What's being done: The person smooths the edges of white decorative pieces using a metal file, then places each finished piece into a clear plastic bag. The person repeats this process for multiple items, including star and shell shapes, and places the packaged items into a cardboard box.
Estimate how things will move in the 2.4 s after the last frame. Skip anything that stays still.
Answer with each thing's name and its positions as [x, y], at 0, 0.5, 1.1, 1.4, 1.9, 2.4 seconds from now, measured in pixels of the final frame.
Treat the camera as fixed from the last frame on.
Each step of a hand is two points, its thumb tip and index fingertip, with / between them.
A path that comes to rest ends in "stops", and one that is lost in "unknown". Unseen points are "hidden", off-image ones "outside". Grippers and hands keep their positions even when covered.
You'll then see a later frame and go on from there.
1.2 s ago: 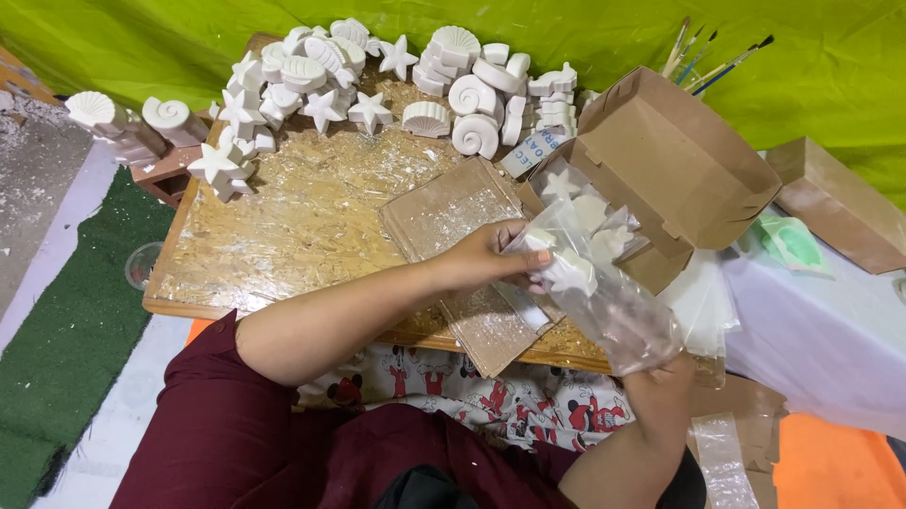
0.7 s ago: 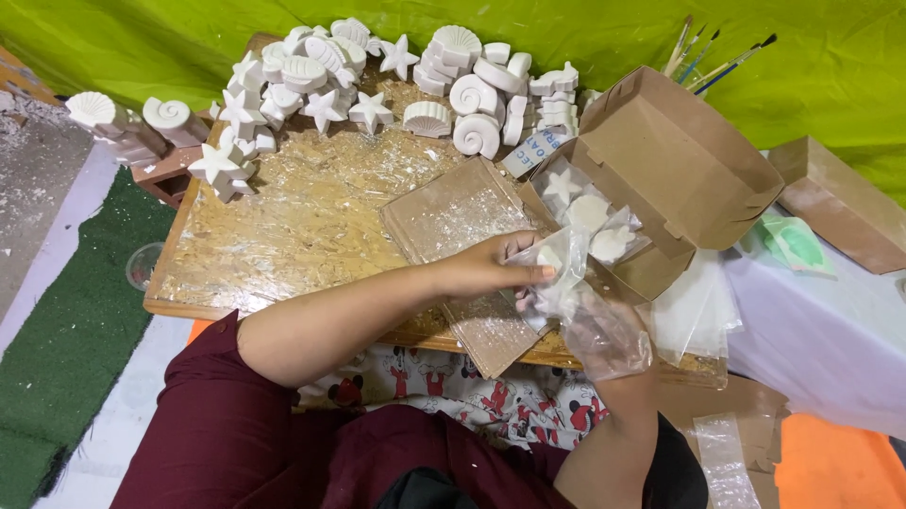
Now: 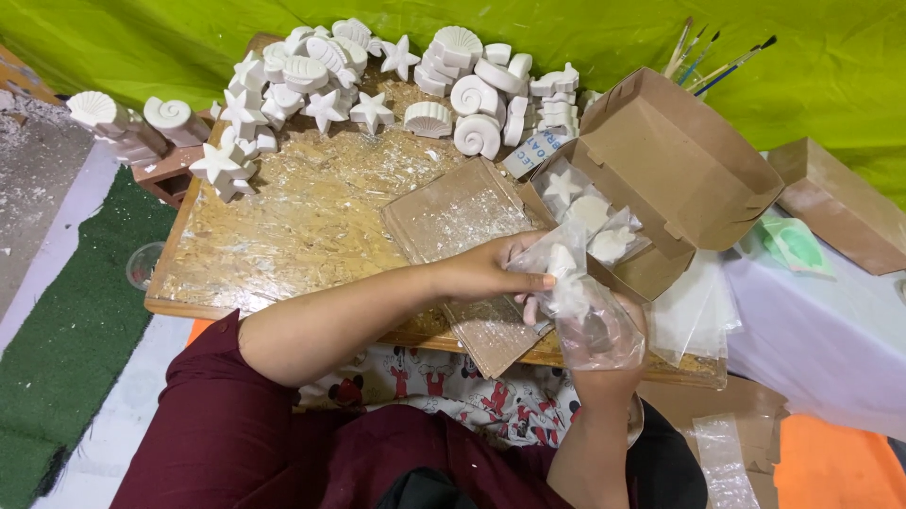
clear plastic bag: [583, 300] [582, 302] [580, 305] [568, 306] [569, 303] [606, 301]
white plaster decorative piece: [565, 280] [568, 278] [560, 278] [544, 276] [549, 262] [546, 283]
left hand: [552, 280]/[569, 244] [554, 300]/[559, 291] [550, 291]/[551, 271] [545, 307]/[549, 273] [550, 287]/[550, 263] [546, 282]/[558, 276]
right hand: [574, 298]/[608, 286] [565, 303]/[602, 296] [568, 314]/[599, 284] [547, 315]/[580, 278] [564, 342]/[593, 291] [666, 347]/[677, 333]

